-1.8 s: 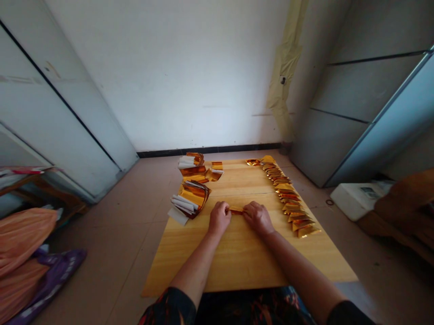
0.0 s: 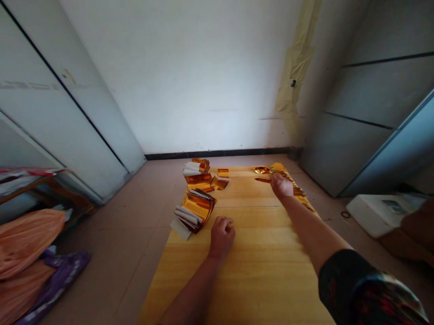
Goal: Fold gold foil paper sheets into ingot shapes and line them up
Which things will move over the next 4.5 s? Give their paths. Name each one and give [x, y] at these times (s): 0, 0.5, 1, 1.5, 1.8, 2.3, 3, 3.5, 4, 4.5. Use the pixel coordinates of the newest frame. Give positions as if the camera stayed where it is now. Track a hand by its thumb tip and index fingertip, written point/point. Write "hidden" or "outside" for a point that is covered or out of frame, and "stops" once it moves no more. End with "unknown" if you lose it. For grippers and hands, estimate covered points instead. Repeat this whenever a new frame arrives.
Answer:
folded gold foil paper piece: [265, 181] [263, 175] [264, 174] [264, 174] [264, 174] [264, 174] [256, 176] [236, 224] [240, 226] [240, 227]
right hand: [273, 180]/[272, 182] [270, 173]/[269, 175] [270, 173]/[269, 174] [253, 195]/[251, 198] [245, 215]/[242, 218] [265, 190]/[262, 190] [260, 188]/[257, 180] [249, 239]/[238, 230] [255, 228]/[248, 228] [247, 228]/[248, 232]

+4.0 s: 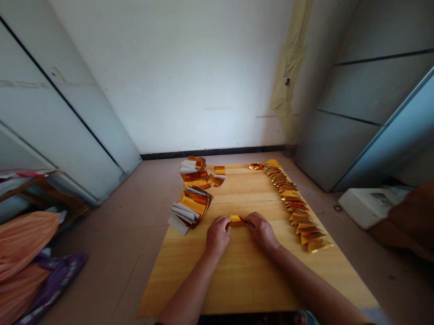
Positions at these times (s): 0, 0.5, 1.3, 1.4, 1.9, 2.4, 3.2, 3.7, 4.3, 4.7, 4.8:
folded gold foil paper piece: [236, 220] [236, 222] [234, 222] [235, 221] [235, 220] [235, 216] [235, 212] [234, 208] stops
left hand: [227, 228]/[233, 222] [227, 222]/[230, 225] [226, 222]/[231, 222] [228, 223]/[231, 222] [228, 220]/[230, 221] [227, 214]/[226, 209] [234, 216]/[235, 223] stops
right hand: [250, 222]/[243, 223] [243, 222]/[244, 227] [239, 224]/[240, 225] [240, 223]/[241, 225] [241, 217]/[242, 219] [242, 213]/[243, 218] [243, 210]/[244, 215] stops

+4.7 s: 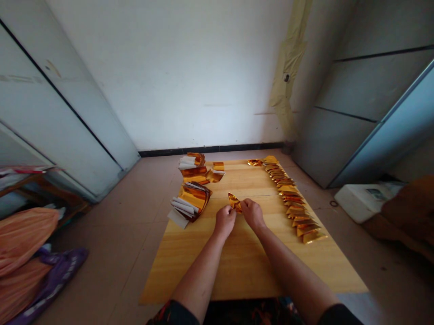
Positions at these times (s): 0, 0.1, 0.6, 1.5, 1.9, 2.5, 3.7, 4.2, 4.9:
folded gold foil paper piece: [235, 203] [235, 202] [233, 202] [237, 203] [238, 201] [249, 189] [255, 164] [256, 168] [250, 168]
left hand: [234, 210]/[234, 216] [234, 209]/[235, 215] [235, 208]/[236, 215] [236, 208]/[233, 210] [233, 207]/[232, 206] [228, 208]/[227, 209] [223, 219]/[225, 224] [223, 219]/[225, 224] [223, 217]/[226, 212]
right hand: [243, 202]/[241, 209] [242, 203]/[241, 210] [238, 204]/[238, 204] [243, 194]/[237, 188] [240, 197]/[241, 199] [254, 185]/[255, 188] [260, 164]/[260, 166] [259, 166]/[259, 167] [251, 172]/[252, 174]

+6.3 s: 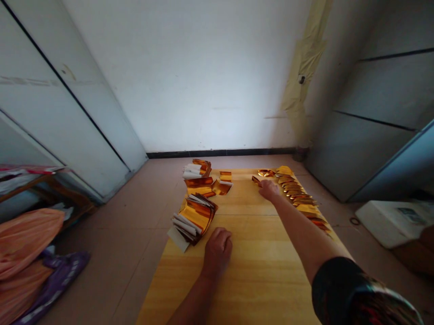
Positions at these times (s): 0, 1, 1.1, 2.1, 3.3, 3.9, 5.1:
folded gold foil paper piece: [258, 181] [238, 234] [239, 234] [240, 236] [240, 241] [243, 248] [246, 249]
left hand: [228, 238]/[233, 238] [236, 226]/[242, 228] [237, 228]/[243, 228] [240, 234]/[243, 233] [238, 232]/[235, 241] [238, 236]/[237, 244] [243, 235]/[241, 243]
right hand: [261, 189]/[258, 185] [243, 237]/[244, 237] [243, 237]/[242, 236] [247, 230]/[243, 234] [244, 231]/[239, 231] [240, 233]/[236, 234] [241, 227]/[238, 231]

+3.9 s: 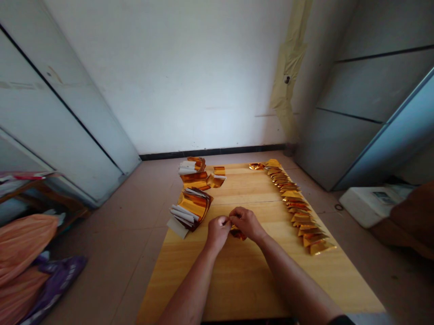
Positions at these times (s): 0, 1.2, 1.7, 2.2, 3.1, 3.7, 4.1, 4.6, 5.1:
folded gold foil paper piece: [236, 230] [239, 230] [235, 220] [238, 221] [240, 223] [240, 226] [238, 227] stops
left hand: [232, 220]/[231, 228] [236, 218]/[234, 226] [231, 214]/[231, 218] [233, 217]/[234, 220] [235, 218]/[234, 222] stops
right hand: [234, 218]/[230, 219] [234, 213]/[232, 216] [248, 231]/[245, 228] [247, 224]/[250, 214] [255, 220]/[249, 221] [248, 225]/[248, 228] [250, 229]/[244, 230] [245, 236]/[235, 225] [243, 237]/[234, 228]

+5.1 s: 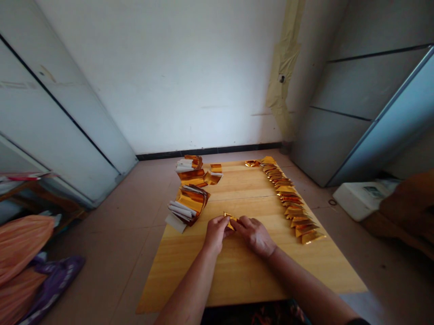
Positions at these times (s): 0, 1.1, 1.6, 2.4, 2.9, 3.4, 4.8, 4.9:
folded gold foil paper piece: [231, 222] [237, 223] [239, 227] [236, 227] [238, 228] [232, 231] [235, 230] [235, 230]
left hand: [232, 216]/[231, 219] [232, 223]/[237, 224] [233, 234]/[237, 231] [228, 231]/[236, 226] [226, 231]/[234, 226] [230, 237]/[233, 239] [231, 234]/[232, 231] [231, 233]/[233, 231]
right hand: [239, 230]/[230, 222] [244, 226]/[244, 230] [248, 235]/[248, 236] [233, 229]/[243, 225] [249, 230]/[247, 228] [236, 226]/[229, 225] [242, 231]/[238, 230] [243, 234]/[240, 233]

